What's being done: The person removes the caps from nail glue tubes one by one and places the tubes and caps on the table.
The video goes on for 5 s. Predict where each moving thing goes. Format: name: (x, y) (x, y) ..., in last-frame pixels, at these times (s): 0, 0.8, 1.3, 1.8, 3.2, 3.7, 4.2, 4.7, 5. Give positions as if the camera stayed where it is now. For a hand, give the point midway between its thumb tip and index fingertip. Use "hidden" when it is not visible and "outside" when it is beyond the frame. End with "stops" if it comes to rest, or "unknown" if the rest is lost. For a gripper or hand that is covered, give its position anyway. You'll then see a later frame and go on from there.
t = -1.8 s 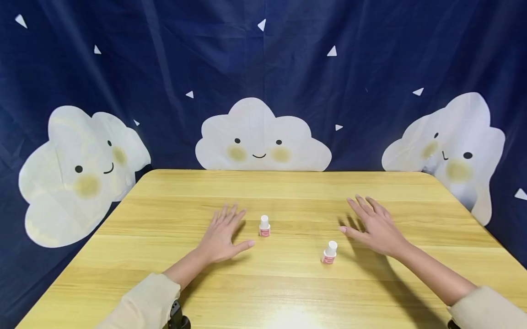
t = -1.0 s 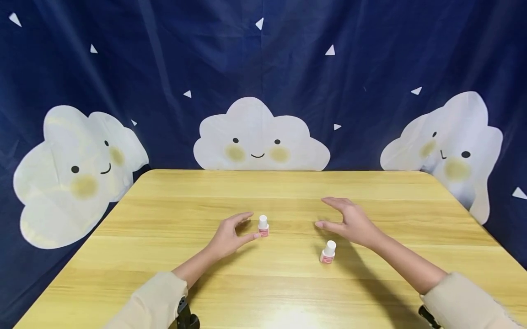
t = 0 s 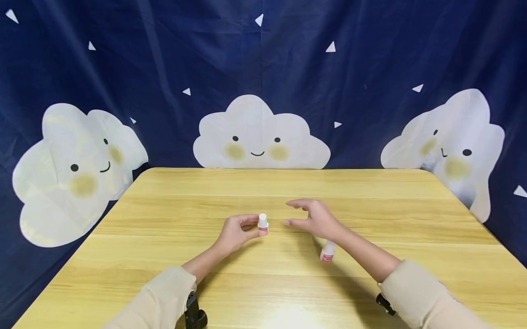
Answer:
right hand: (285, 214) (267, 214) (261, 218) (258, 220) stops

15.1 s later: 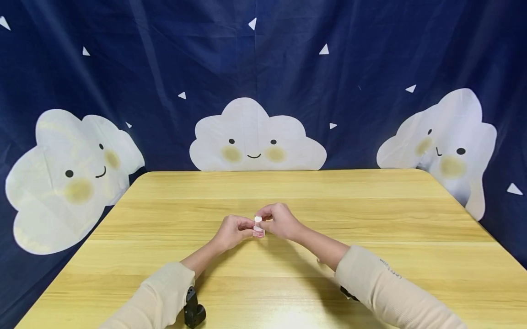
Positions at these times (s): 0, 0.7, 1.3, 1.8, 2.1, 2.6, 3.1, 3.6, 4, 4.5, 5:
white nail glue brush cap: (258, 220) (258, 219) (258, 217) (258, 217) (260, 217) (261, 215) (263, 214) (266, 214) (269, 217) (271, 218) (274, 219)
right hand: (254, 224) (255, 223) (254, 221) (255, 222) (255, 222) (257, 223) (258, 220) (261, 219) (265, 220) (268, 222) (270, 223)

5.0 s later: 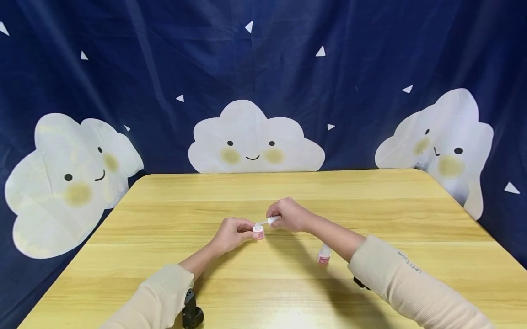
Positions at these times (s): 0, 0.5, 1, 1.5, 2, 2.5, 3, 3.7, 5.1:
white nail glue brush cap: (273, 220) (276, 221) (276, 223) (275, 225) (273, 227) (273, 228) (275, 230) stops
right hand: (268, 224) (271, 225) (271, 226) (271, 229) (270, 230) (270, 232) (274, 232) (277, 234) (281, 227)

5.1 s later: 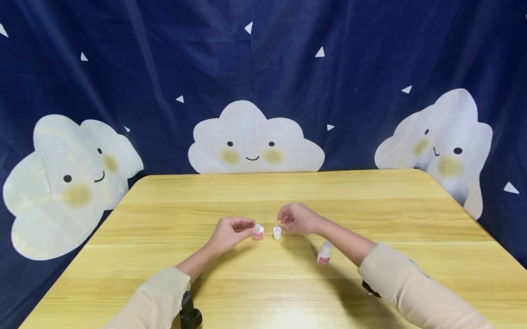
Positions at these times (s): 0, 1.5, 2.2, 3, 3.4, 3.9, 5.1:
left hand: (254, 228) (269, 222) (292, 242) (310, 255) (323, 258) stops
right hand: (281, 227) (309, 228) (318, 238) (324, 246) (324, 248) stops

